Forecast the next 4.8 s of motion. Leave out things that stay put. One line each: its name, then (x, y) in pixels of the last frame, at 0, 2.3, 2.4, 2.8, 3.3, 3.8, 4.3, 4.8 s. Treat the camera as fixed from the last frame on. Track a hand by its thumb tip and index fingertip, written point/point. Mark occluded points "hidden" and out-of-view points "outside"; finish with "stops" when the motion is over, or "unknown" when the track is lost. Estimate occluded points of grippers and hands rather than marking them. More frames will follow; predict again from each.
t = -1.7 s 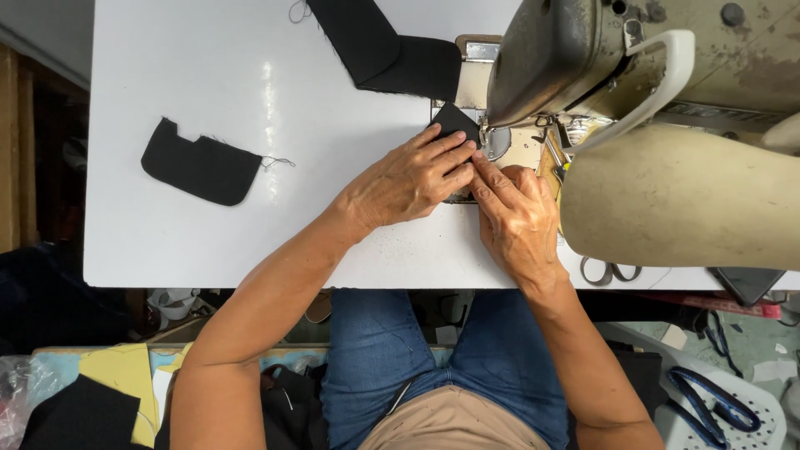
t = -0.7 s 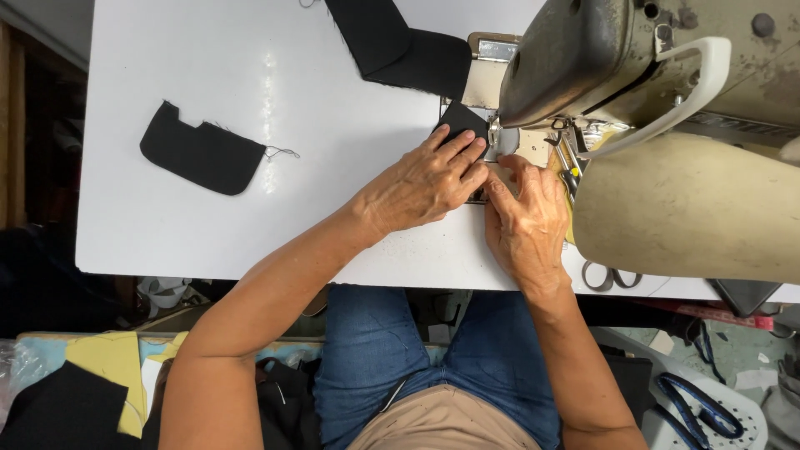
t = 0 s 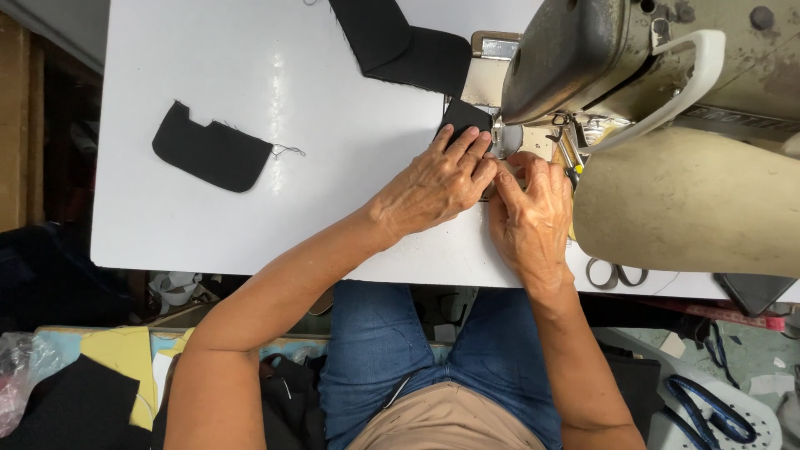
left hand: (472, 172)/(489, 158) (481, 169)/(482, 167) (492, 176)/(485, 168) (484, 153)/(472, 173) (497, 158)/(471, 169) (483, 151)/(466, 175) (498, 162)/(465, 179) (494, 168)/(468, 178)
right hand: (503, 182)/(490, 159) outside (521, 339)/(515, 338) (498, 169)/(496, 158) (484, 158)/(487, 157) (482, 158)/(486, 164) (485, 160)/(486, 166) (480, 168)/(483, 167)

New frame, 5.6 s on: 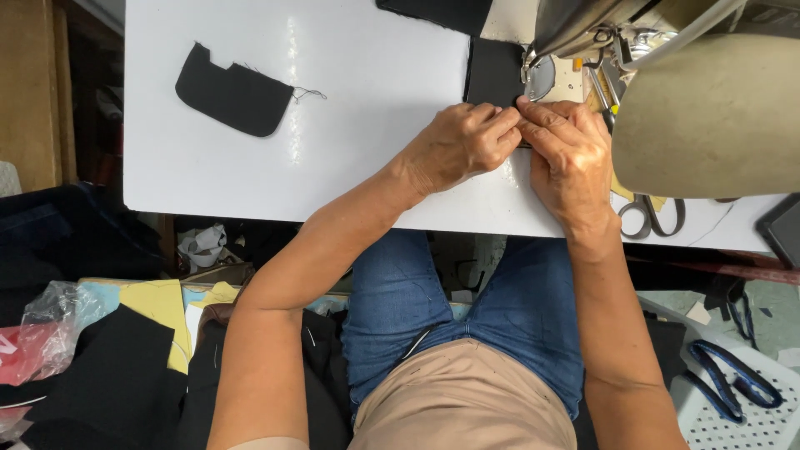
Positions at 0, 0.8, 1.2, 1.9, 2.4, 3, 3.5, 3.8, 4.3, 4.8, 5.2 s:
black fabric pocket flap: (492, 82) (491, 76) (493, 74) (497, 57) (495, 53) (500, 42) (504, 37) (503, 35) (504, 36) (499, 52) (499, 53)
left hand: (498, 118)/(496, 142) (496, 120)/(493, 140) (509, 126)/(498, 135) (501, 122)/(498, 120) (492, 100)/(482, 119) (514, 96)/(496, 95) (508, 86)/(499, 92) (505, 88)/(495, 98) (502, 89)/(489, 103) (497, 115)/(494, 122) (481, 113)/(501, 114)
right hand: (527, 120)/(512, 124) (526, 120)/(511, 128) (533, 114)/(524, 124) (535, 111)/(516, 100) (520, 104)/(513, 99) (516, 90)/(516, 95) (519, 91)/(519, 93) (517, 94)/(515, 97) (522, 97)/(514, 102) (515, 133)/(505, 114) (512, 127)/(507, 109)

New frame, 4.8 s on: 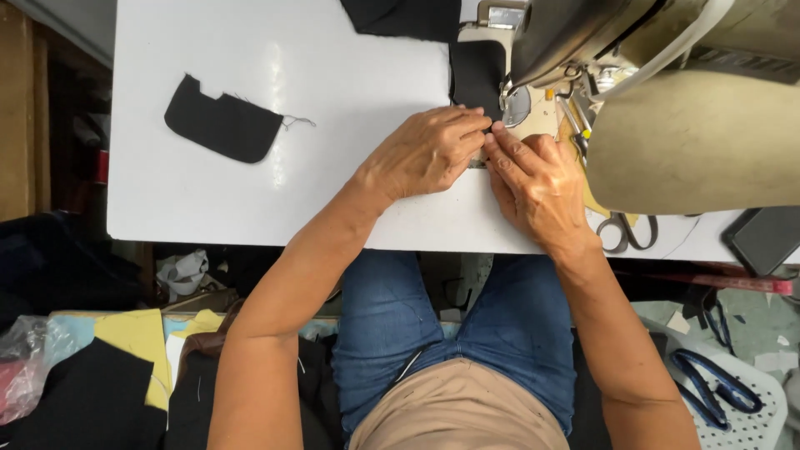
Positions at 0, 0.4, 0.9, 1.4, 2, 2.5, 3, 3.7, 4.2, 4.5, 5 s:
black fabric pocket flap: (476, 85) (477, 86) (476, 81) (473, 72) (468, 65) (462, 58) (461, 55) stops
left hand: (477, 142)/(474, 148) (462, 140)/(481, 141) (474, 139)/(477, 141) (476, 140)/(481, 129) (479, 141)/(485, 115) (472, 128)/(487, 107) (469, 109)/(476, 100) (479, 101)/(472, 104) (484, 90)/(456, 104) (472, 80)/(462, 101) (463, 82)/(466, 104)
right hand: (494, 159)/(485, 141) (491, 153)/(486, 137) (492, 149)/(486, 132) (492, 148)/(491, 121) (493, 134)/(496, 109) (491, 134)/(493, 109) (492, 113)/(492, 108) (492, 107)/(494, 108) (490, 96)/(494, 102) (496, 99)/(493, 104) (492, 104)/(492, 108)

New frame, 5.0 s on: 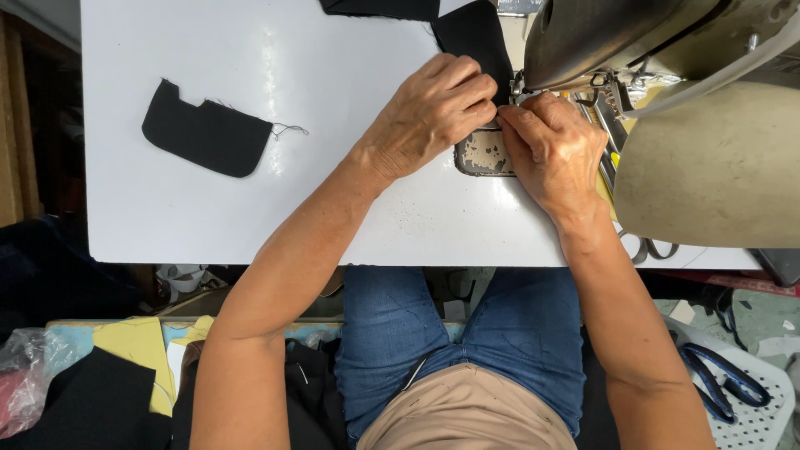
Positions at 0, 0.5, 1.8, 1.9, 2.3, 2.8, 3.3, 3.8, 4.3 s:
black fabric pocket flap: (475, 50) (477, 54) (475, 57) (473, 58) (471, 59) (463, 62) (463, 65) (460, 69) (459, 71)
left hand: (472, 85)/(476, 110) (476, 117)/(506, 112) (481, 127)/(501, 110) (482, 128)/(502, 110) (478, 134)/(498, 108) (493, 144)/(503, 106) stops
right hand: (504, 109)/(504, 112) (490, 148)/(503, 113) (492, 146)/(504, 113) (491, 145)/(504, 111) (499, 144)/(508, 120) (505, 141)/(509, 121) (506, 139)/(508, 120) stops

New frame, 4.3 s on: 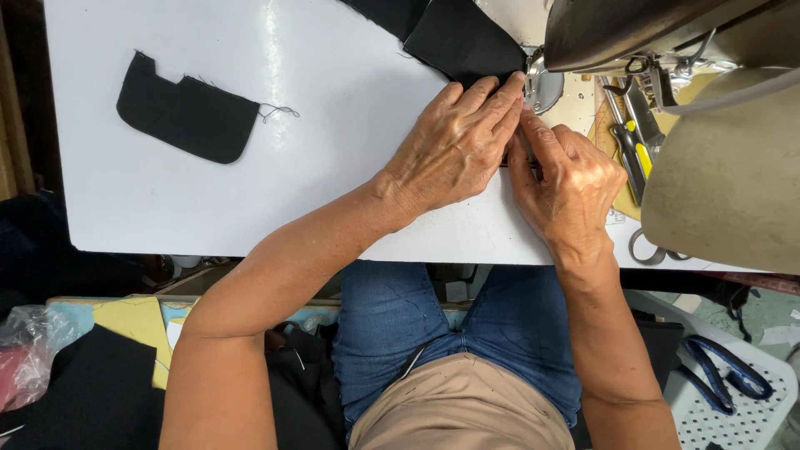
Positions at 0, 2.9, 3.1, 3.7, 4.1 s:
black fabric pocket flap: (466, 46) (464, 56) (477, 66) (497, 78) (503, 96)
left hand: (501, 128)/(517, 91) (484, 123)/(515, 95) (491, 123)/(523, 101) (484, 102)/(501, 100) (488, 95)/(525, 75)
right hand: (521, 128)/(521, 110) (749, 272)/(750, 275) (636, 220)/(630, 211) (527, 141)/(529, 120) (642, 189)/(672, 171)

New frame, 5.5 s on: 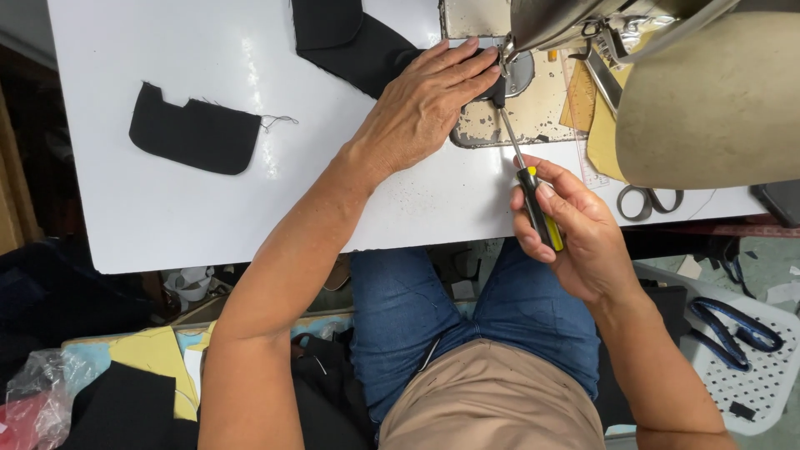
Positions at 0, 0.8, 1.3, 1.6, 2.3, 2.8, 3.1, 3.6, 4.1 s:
black and yellow screwdriver: (529, 177) (518, 177) (503, 168) (503, 172) (502, 168) (505, 170) (500, 162) (491, 138) (495, 163)
left hand: (453, 91)/(498, 66) (455, 93)/(498, 67) (454, 92)/(497, 68) (455, 91)/(497, 67) (453, 94)/(496, 68) (452, 95)/(497, 69) (451, 94)/(497, 68) (464, 90)/(499, 70) (466, 90)/(504, 84)
right hand: (539, 191)/(520, 163) (525, 188)/(514, 155) (497, 188)/(496, 150) (496, 193)/(495, 154) (488, 188)/(495, 156) (492, 187)/(493, 156) (486, 179)/(491, 146) (473, 148)/(483, 132) (476, 176)/(486, 152)

